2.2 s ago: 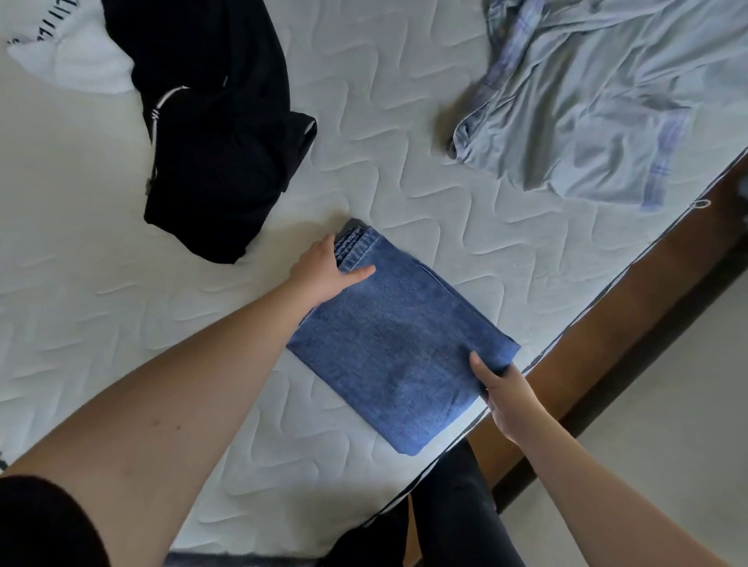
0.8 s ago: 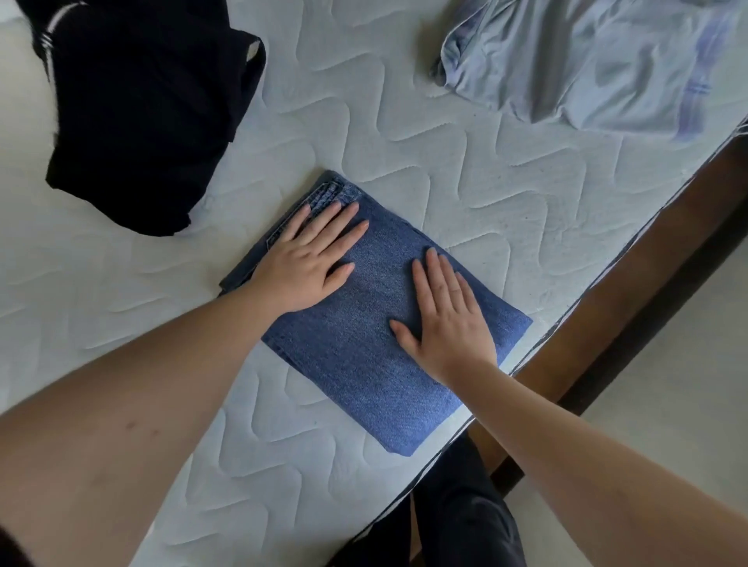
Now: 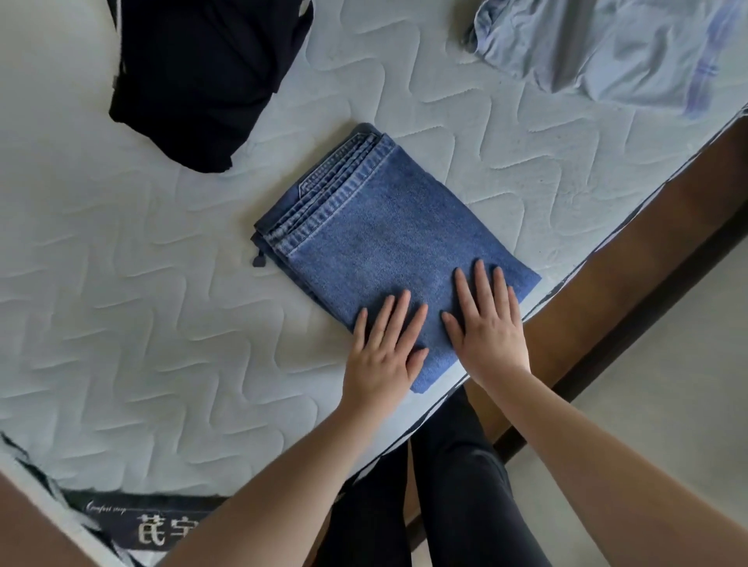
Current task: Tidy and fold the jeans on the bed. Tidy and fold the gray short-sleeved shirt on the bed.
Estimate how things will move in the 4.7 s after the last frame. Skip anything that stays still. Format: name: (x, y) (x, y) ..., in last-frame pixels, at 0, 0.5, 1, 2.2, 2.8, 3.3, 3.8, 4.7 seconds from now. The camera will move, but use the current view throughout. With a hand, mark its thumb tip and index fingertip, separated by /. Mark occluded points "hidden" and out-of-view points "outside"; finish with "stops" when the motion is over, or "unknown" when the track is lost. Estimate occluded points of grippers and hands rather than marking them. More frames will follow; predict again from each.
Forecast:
left hand: (421, 345)/(414, 304) (409, 321)/(407, 286) outside/(654, 530) unknown
right hand: (445, 315)/(462, 274) (488, 337)/(483, 293) outside unknown

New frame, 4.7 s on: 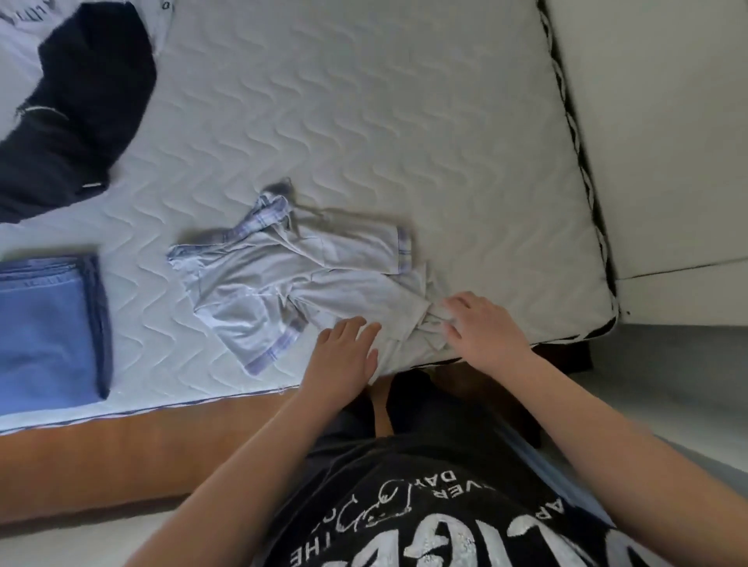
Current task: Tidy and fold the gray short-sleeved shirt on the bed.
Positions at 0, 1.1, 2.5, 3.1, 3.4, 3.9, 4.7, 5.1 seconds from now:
gray short-sleeved shirt with plaid trim: (310, 281) (310, 281) (321, 278) (322, 182) (339, 190) (333, 255) (305, 284) (328, 278)
left hand: (371, 356)/(373, 329) (363, 355)/(359, 350) (296, 209)/(304, 215) outside outside/(84, 50) (155, 194)/(157, 218) (181, 346)/(178, 353) (208, 329)/(218, 329)
right hand: (446, 322)/(444, 300) (419, 305)/(419, 303) (358, 302)/(364, 259) (464, 271)/(471, 268) (534, 223)/(543, 251) (503, 203)/(500, 192) (440, 283)/(453, 272) (459, 308)/(461, 314)

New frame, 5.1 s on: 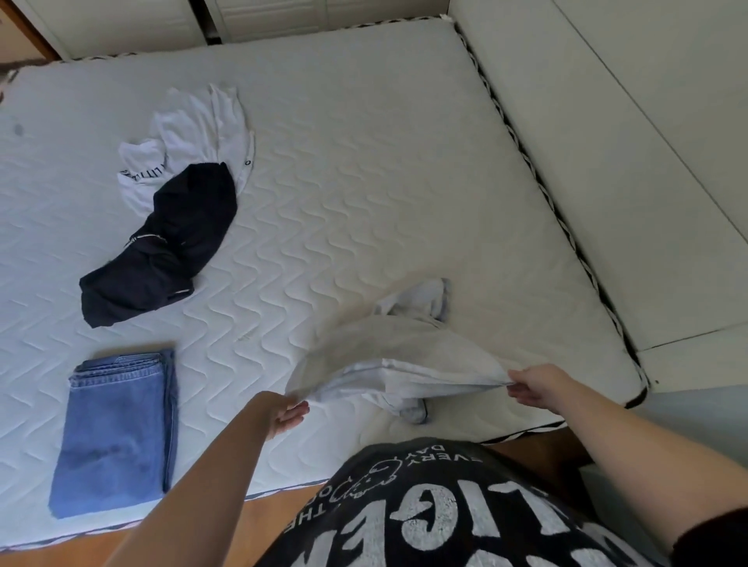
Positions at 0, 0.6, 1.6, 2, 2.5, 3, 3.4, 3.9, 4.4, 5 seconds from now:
gray short-sleeved shirt with plaid trim: (392, 357) (369, 260) (382, 197) (383, 272) (390, 305) (395, 323) (399, 323) (392, 321) stops
left hand: (294, 406)/(298, 406) (257, 161)/(261, 158) (256, 248)/(261, 256) (284, 377)/(282, 381) (301, 444)/(299, 459) (308, 469)/(300, 484) (311, 467)/(304, 482) (351, 388)/(347, 372) (358, 327)/(353, 309) (344, 299)/(337, 283)
right hand: (509, 378)/(512, 383) (503, 105)/(500, 105) (516, 205)/(516, 206) (511, 342)/(512, 341) (527, 405)/(535, 409) (533, 424)/(543, 426) (536, 427)/(542, 430) (463, 376)/(470, 358) (392, 326)/(393, 306) (341, 262)/(341, 246)

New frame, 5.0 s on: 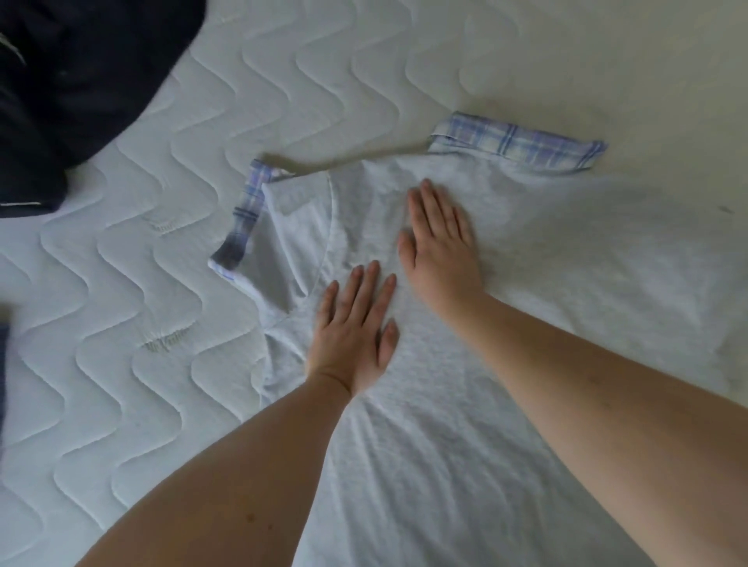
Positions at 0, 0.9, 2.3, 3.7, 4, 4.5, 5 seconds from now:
left hand: (390, 320)/(384, 275) (320, 217)/(295, 172) (270, 242)/(280, 199) (313, 312)/(299, 271) (309, 319)/(297, 277) (311, 321)/(305, 276) (502, 338)/(507, 292)
right hand: (409, 233)/(420, 191) (406, 216)/(405, 173) (409, 218)/(413, 170) (412, 217)/(416, 171) (412, 216)/(416, 170) (409, 219)/(416, 173) (560, 281)/(571, 234)

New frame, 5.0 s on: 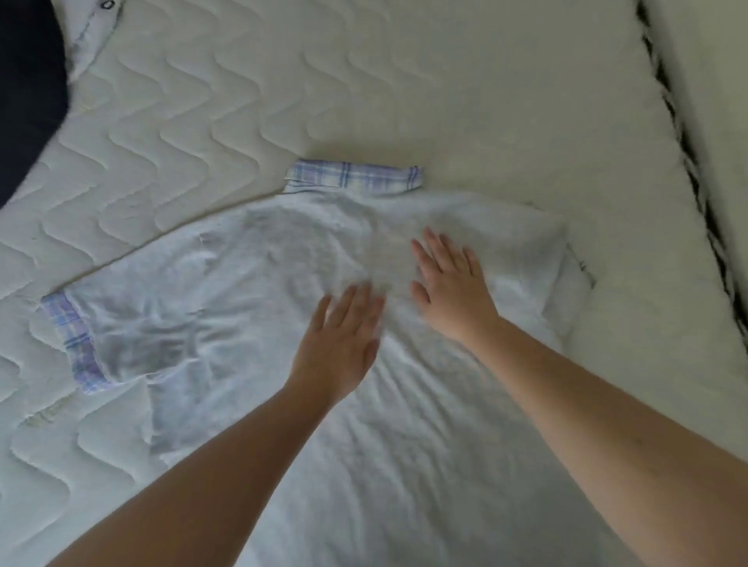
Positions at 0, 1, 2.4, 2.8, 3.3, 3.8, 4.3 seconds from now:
gray short-sleeved shirt with plaid trim: (386, 392) (365, 377) (362, 359) (366, 368) (410, 388) (442, 394) (453, 390)
left hand: (373, 339)/(373, 298) (497, 287)/(495, 247) (500, 288)/(496, 249) (500, 291)/(503, 254) (574, 259)/(562, 228) (630, 250)/(609, 245) (639, 240)/(655, 241)
right hand: (415, 281)/(416, 241) (563, 263)/(570, 265) (653, 267)/(636, 284) (581, 327)/(584, 344) (569, 339)/(583, 365) (621, 334)/(623, 358) (612, 336)/(617, 367)

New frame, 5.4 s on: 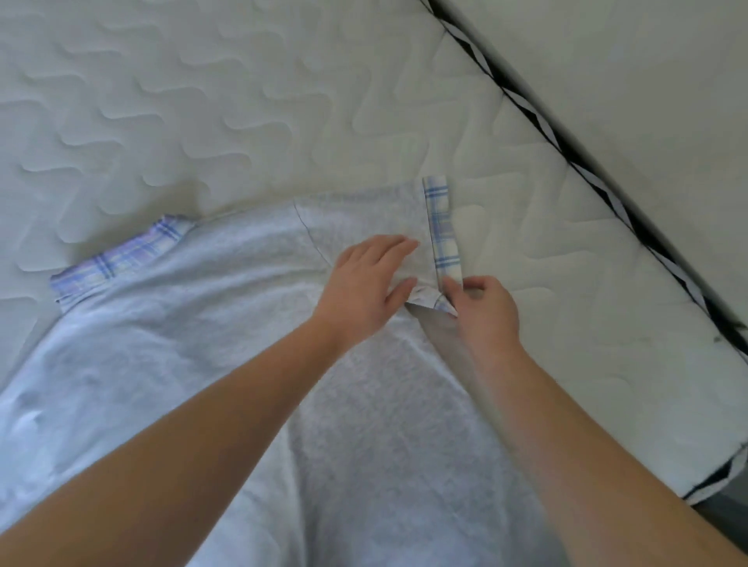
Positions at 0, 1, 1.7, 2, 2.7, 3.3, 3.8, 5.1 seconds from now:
gray short-sleeved shirt with plaid trim: (286, 427) (242, 425) (243, 420) (239, 407) (250, 406) (259, 410) (264, 436) (223, 443)
left hand: (409, 278)/(409, 248) (302, 248)/(302, 210) (284, 194)/(283, 193) (286, 186)/(284, 190) (311, 201)/(297, 185) (315, 196)/(298, 186) (296, 207)/(300, 196) (236, 219)/(237, 210)
right hand: (451, 275)/(461, 284) (343, 318)/(353, 272) (339, 296)/(352, 257) (345, 288)/(357, 248) (356, 296)/(364, 251) (358, 299)/(364, 255) (395, 271)/(414, 234) (251, 414)/(231, 384)

